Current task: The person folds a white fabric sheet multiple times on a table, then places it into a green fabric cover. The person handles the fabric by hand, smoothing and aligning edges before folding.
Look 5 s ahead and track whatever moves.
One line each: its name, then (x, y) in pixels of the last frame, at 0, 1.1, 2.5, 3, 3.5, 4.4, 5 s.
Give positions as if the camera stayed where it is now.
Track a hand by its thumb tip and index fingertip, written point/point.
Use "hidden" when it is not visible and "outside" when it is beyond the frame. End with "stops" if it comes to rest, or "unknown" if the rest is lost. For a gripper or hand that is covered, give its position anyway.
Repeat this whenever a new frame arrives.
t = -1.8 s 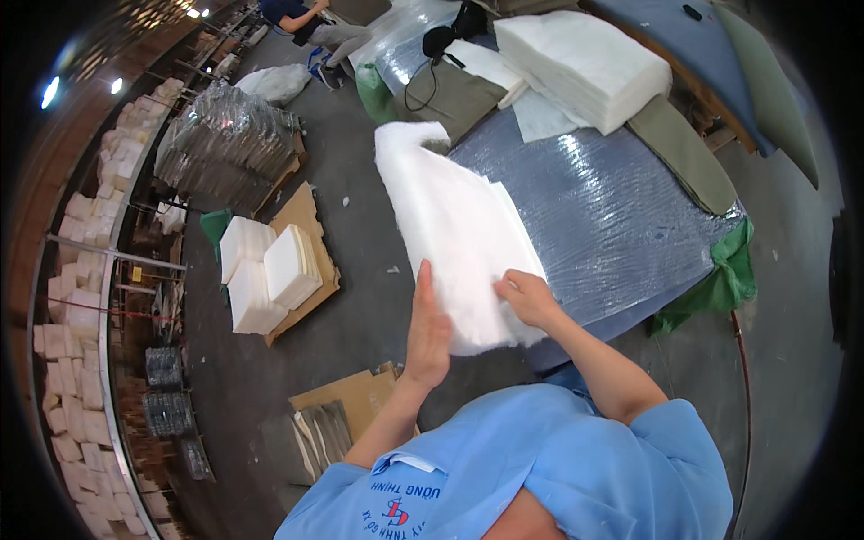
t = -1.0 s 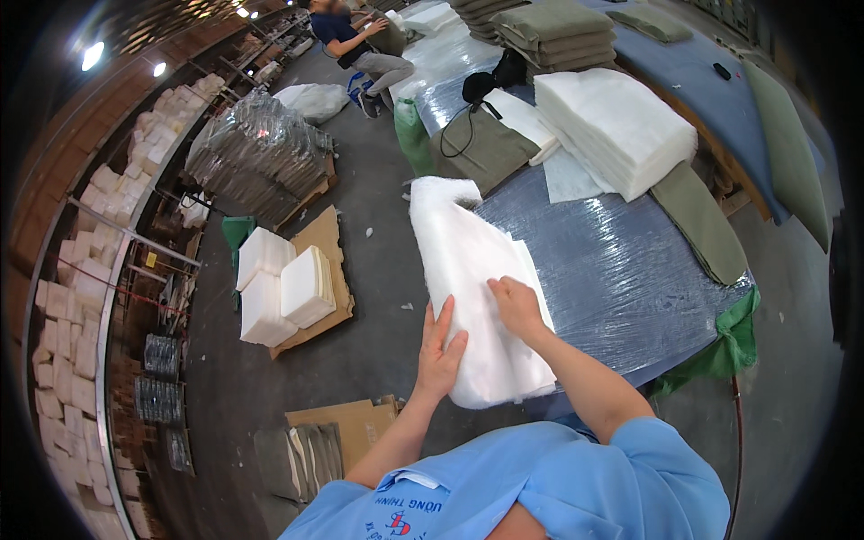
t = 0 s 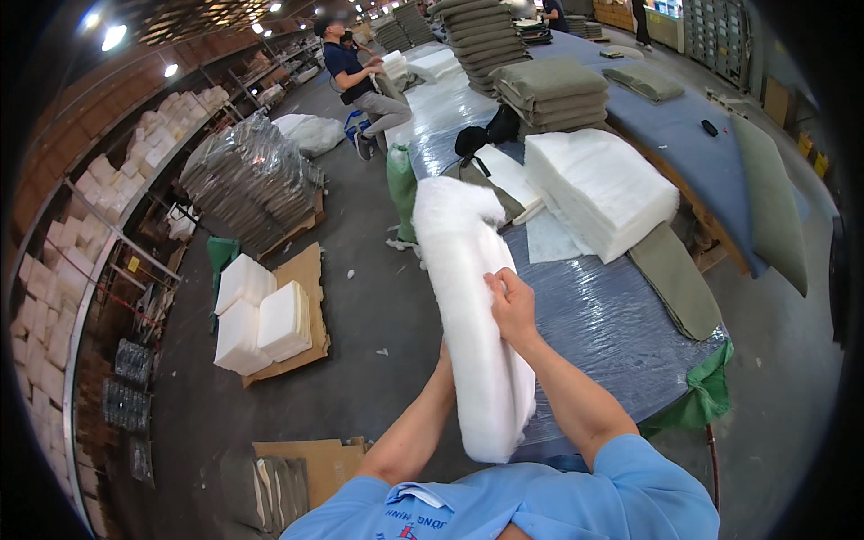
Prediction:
white batting-wrapped foam cushion: (479, 319) (470, 350) (464, 351) (473, 345) (478, 356) (472, 353) (487, 349)
small white batting scrap: hidden hidden hidden hidden hidden (479, 379) (517, 378)
left hand: (467, 314)/(480, 309) (452, 389)/(414, 339) (424, 379)/(393, 335) (435, 373)/(403, 331) (436, 368)/(405, 324) (493, 405)/(416, 356) (493, 408)/(449, 357)
right hand: (487, 278)/(492, 291) (484, 351)/(483, 337) (443, 365)/(451, 360) (461, 367)/(470, 360) (494, 365)/(489, 340) (450, 385)/(486, 382) (491, 373)/(502, 382)

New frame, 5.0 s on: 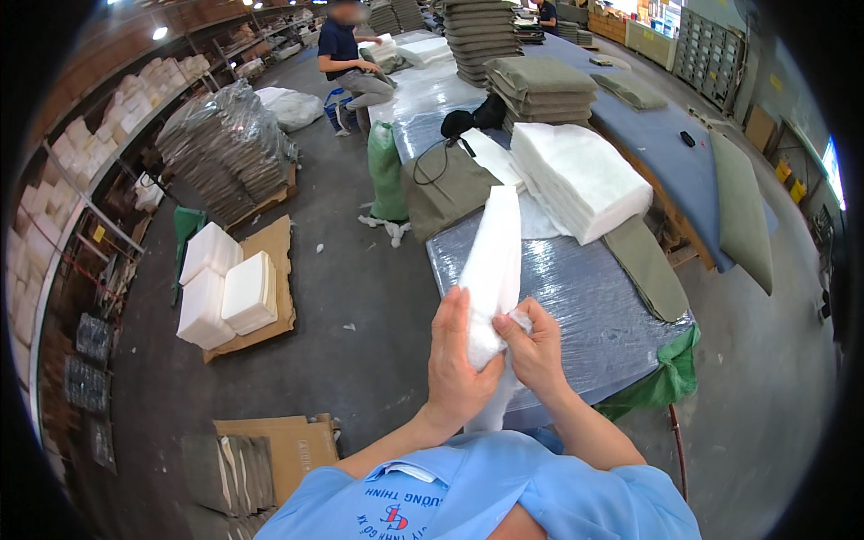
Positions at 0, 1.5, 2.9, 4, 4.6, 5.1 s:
white batting-wrapped foam cushion: (493, 290) (483, 315) (544, 286) (514, 306) (516, 314) (515, 314)
small white batting scrap: (520, 320) (566, 380) hidden hidden hidden hidden
left hand: (497, 351)/(461, 293) (423, 320)/(418, 283) (520, 320)/(489, 278) (555, 372)/(497, 322) (516, 343)/(541, 314) (531, 335)/(537, 330)
right hand: (495, 315)/(504, 326) (582, 352)/(583, 355) (655, 372)/(650, 379) (526, 289)/(514, 273) (542, 368)/(555, 352) (545, 364)/(557, 364)

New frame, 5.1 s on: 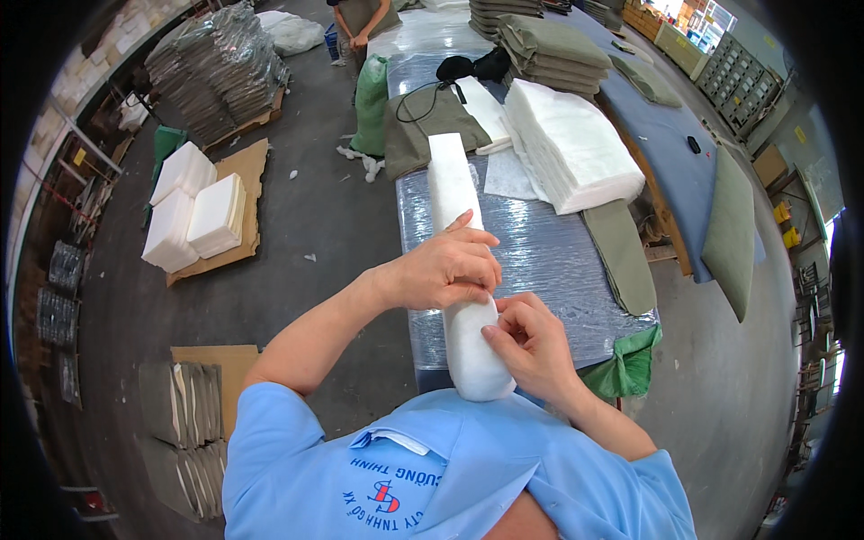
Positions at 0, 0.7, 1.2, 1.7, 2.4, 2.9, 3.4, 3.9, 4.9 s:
white batting-wrapped foam cushion: (466, 270) (464, 265) (472, 257) (472, 276) (456, 263) (448, 258) (446, 260) (439, 262) (454, 264)
left hand: (480, 297)/(487, 292) (453, 237)/(461, 200) (476, 288)/(480, 239) (499, 245)/(493, 203) (457, 176)/(446, 143) unknown
right hand: (488, 331)/(503, 335) (485, 316)/(491, 323) (502, 258)/(488, 284) (511, 199)/(487, 245) (460, 149)/(451, 179) (455, 161)/(448, 181) (457, 173)/(451, 190) (461, 210)/(459, 218) (469, 222)/(462, 248)

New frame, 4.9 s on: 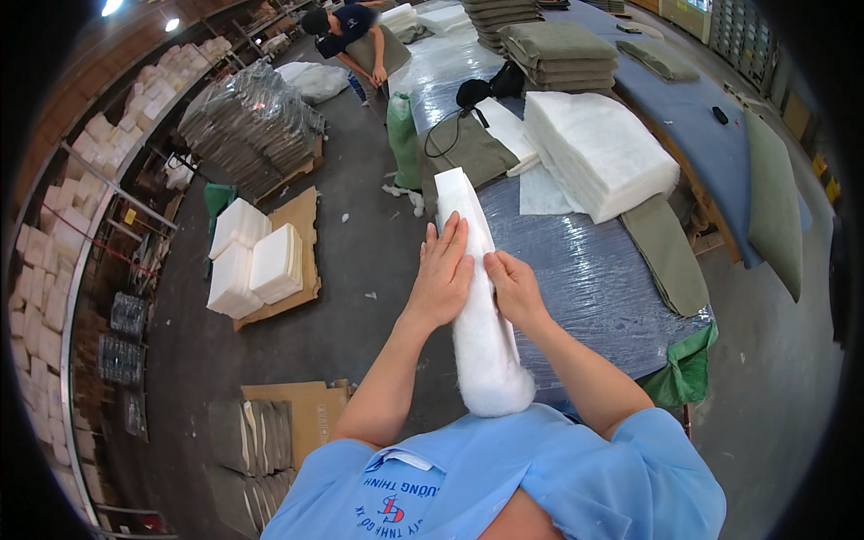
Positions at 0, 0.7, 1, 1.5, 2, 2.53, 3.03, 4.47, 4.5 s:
white batting-wrapped foam cushion: (481, 297) (478, 299) (481, 296) (478, 293) (486, 293) (478, 291) (486, 293) (462, 255) (469, 251)
left hand: (468, 259)/(461, 221) (465, 308)/(466, 267) (477, 328)/(483, 283) (496, 403)/(506, 358) (511, 405)/(503, 326) (513, 405)/(495, 320) (508, 396)/(498, 316) (461, 279)/(463, 267) (462, 274)/(466, 264)
right hand: (489, 255)/(488, 280) (501, 287)/(502, 303) (510, 314)/(507, 325) (512, 397)/(523, 383) (514, 368)/(526, 364) (505, 337)/(508, 363) (510, 333)/(518, 348) (501, 241)/(495, 235) (502, 238)/(497, 230)

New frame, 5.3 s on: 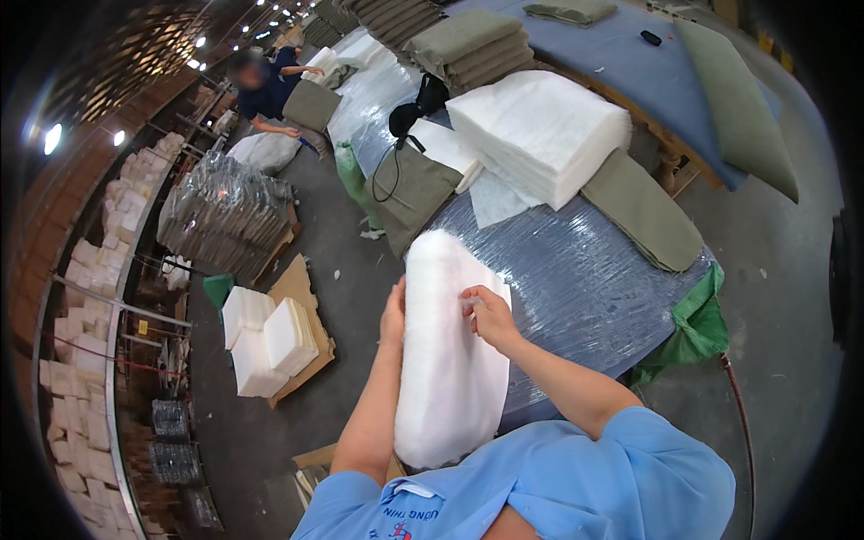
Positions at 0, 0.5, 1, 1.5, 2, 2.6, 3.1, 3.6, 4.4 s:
white batting-wrapped foam cushion: (450, 351) (460, 339) (460, 342) (467, 331) (462, 337) (458, 339) (462, 334) (462, 338) (458, 340)
left hand: (407, 281)/(422, 273) (444, 273)/(448, 241) (446, 279)/(454, 244) (451, 247)/(450, 229) (451, 254)/(454, 233) (442, 257)/(437, 225) (448, 259)/(428, 227) (449, 260)/(446, 240) (447, 241)/(452, 243)
right hand: (480, 304)/(467, 298) (452, 261)/(455, 283) (492, 302)/(499, 315) (468, 260)/(468, 271) (477, 287)/(481, 299) (461, 275)/(463, 277) (451, 232)/(456, 244) (466, 248)/(467, 253) (468, 261)/(460, 258)

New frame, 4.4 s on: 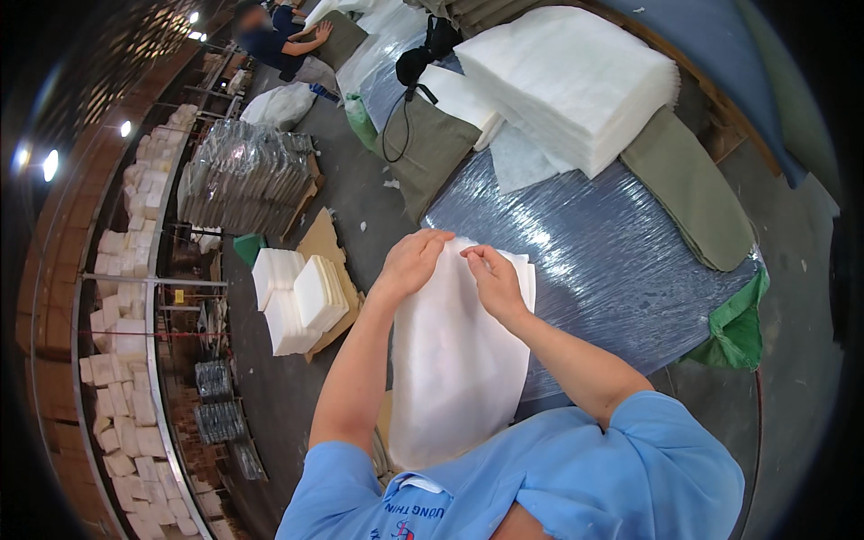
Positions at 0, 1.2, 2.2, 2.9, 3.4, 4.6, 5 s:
left hand: (439, 237)/(449, 234) (413, 214)/(434, 203) (429, 272)/(435, 246) (427, 271)/(423, 241) (432, 301)/(414, 252) (416, 324)/(388, 275) (430, 331)/(392, 278)
right hand: (466, 259)/(459, 253) (485, 287)/(490, 288) (446, 286)/(459, 297) (469, 291)/(472, 292) (451, 310)/(461, 317) (475, 324)/(479, 322) (467, 344)/(477, 341)

